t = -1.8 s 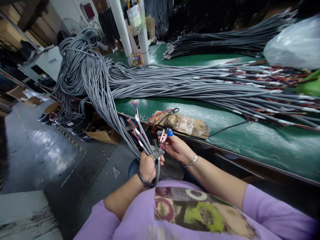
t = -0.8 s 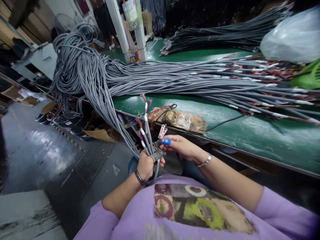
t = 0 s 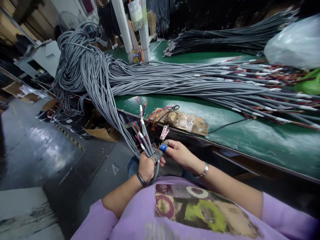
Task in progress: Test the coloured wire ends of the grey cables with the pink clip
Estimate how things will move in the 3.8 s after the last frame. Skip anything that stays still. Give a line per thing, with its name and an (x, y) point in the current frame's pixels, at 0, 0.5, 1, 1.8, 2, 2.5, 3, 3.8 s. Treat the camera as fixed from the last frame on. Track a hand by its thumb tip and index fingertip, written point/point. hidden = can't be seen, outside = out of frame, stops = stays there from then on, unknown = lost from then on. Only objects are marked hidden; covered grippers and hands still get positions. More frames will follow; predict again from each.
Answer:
left hand: (162, 150)/(162, 157) (164, 147)/(164, 151) (165, 145)/(164, 149) (161, 142)/(162, 148) (162, 142)/(163, 149) (161, 146)/(161, 152) (161, 144)/(162, 148) (162, 147)/(162, 153)
right hand: (159, 147)/(162, 151) (167, 130)/(163, 137) (169, 123)/(162, 131) (168, 126)/(163, 132) (167, 126)/(162, 131) (170, 128)/(164, 137) (169, 127)/(162, 135) (172, 130)/(163, 138)

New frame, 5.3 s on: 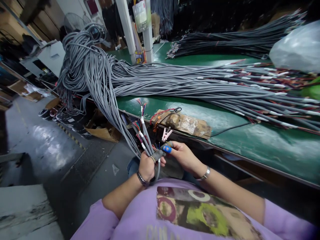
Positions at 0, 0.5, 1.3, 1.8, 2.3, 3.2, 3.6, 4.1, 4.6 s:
left hand: (162, 149)/(163, 155) (159, 147)/(159, 152) (166, 145)/(165, 150) (164, 148)/(162, 151) (162, 143)/(161, 149) (163, 152)/(163, 157) (160, 151)/(160, 156) (161, 147)/(162, 151) (162, 144)/(164, 150)
right hand: (163, 148)/(166, 152) (164, 148)/(168, 151) (170, 127)/(165, 134) (172, 127)/(165, 135) (169, 129)/(165, 133) (163, 150)/(166, 152) (162, 151)/(165, 153) (169, 132)/(166, 137) (170, 127)/(164, 134)

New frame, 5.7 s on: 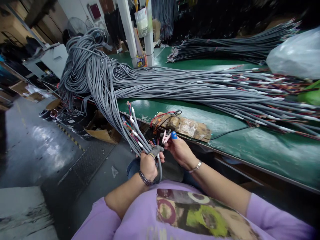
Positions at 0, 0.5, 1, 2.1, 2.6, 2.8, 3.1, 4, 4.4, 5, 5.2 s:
bunch of grey cables with coloured wire ends: (141, 142) (144, 142) (141, 145) (123, 154) (118, 155) (122, 154) (123, 154) (121, 153) (123, 152) (155, 158) (152, 156)
left hand: (160, 144)/(161, 150) (161, 146)/(162, 152) (157, 150)/(159, 153) (134, 157)/(141, 162) (126, 156)/(134, 162) (132, 157)/(137, 161) (133, 157)/(138, 161) (132, 157)/(138, 161) (134, 155)/(140, 160) (167, 169)/(167, 178) (162, 166)/(164, 174)

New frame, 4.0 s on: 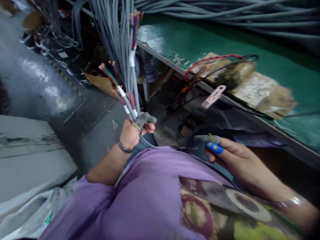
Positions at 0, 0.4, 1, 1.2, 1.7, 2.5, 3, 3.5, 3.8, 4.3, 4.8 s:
bunch of grey cables with coloured wire ends: (131, 107) (134, 105) (178, 121) (175, 119) (176, 109) (186, 116) (172, 111) (174, 110) (180, 111) (174, 105) (180, 97)
left hand: (147, 114)/(153, 121) (151, 112)/(156, 120) (197, 140)/(184, 147) (190, 134)/(182, 142) (197, 117)/(192, 125) (204, 138)/(189, 142) (194, 122)/(185, 133) (195, 122)/(188, 133) (202, 126)/(191, 136) (202, 120)/(189, 125) (206, 112)/(192, 119)
right hand: (207, 146)/(206, 156) (166, 143)/(161, 138) (202, 124)/(189, 120) (206, 124)/(193, 126) (180, 143)/(179, 147) (208, 129)/(198, 132) (204, 120)/(198, 127) (209, 121)/(200, 125) (208, 121)/(200, 126) (225, 102)/(212, 111) (237, 85)/(207, 101)

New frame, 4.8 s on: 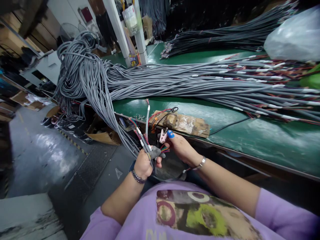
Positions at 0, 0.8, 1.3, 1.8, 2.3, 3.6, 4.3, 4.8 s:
bunch of grey cables with coloured wire ends: (145, 143) (145, 145) (142, 145) (143, 145) (160, 154) (147, 149) (143, 147) (146, 142)
left hand: (161, 149)/(159, 155) (162, 151)/(160, 156) (158, 146)/(158, 151) (160, 148)/(159, 154) (174, 163)/(171, 171) (162, 154)/(161, 160) (160, 151)/(159, 155) (161, 147)/(159, 150)
right hand: (167, 131)/(163, 141) (170, 128)/(162, 137) (166, 130)/(162, 135) (168, 131)/(162, 139) (160, 156)/(164, 159) (160, 150)/(163, 153) (167, 134)/(164, 141) (167, 129)/(162, 139)

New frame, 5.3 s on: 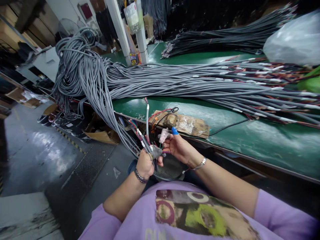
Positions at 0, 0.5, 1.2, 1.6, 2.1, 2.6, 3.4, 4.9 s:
bunch of grey cables with coloured wire ends: (146, 143) (142, 145) (142, 145) (141, 146) (143, 144) (146, 150) (148, 147) (141, 146)
right hand: (170, 128)/(163, 138) (169, 132)/(163, 139) (171, 128)/(163, 138) (167, 131)/(164, 138) (168, 128)/(162, 134) (164, 144)/(164, 150) (164, 153)/(166, 155) (167, 134)/(164, 141)

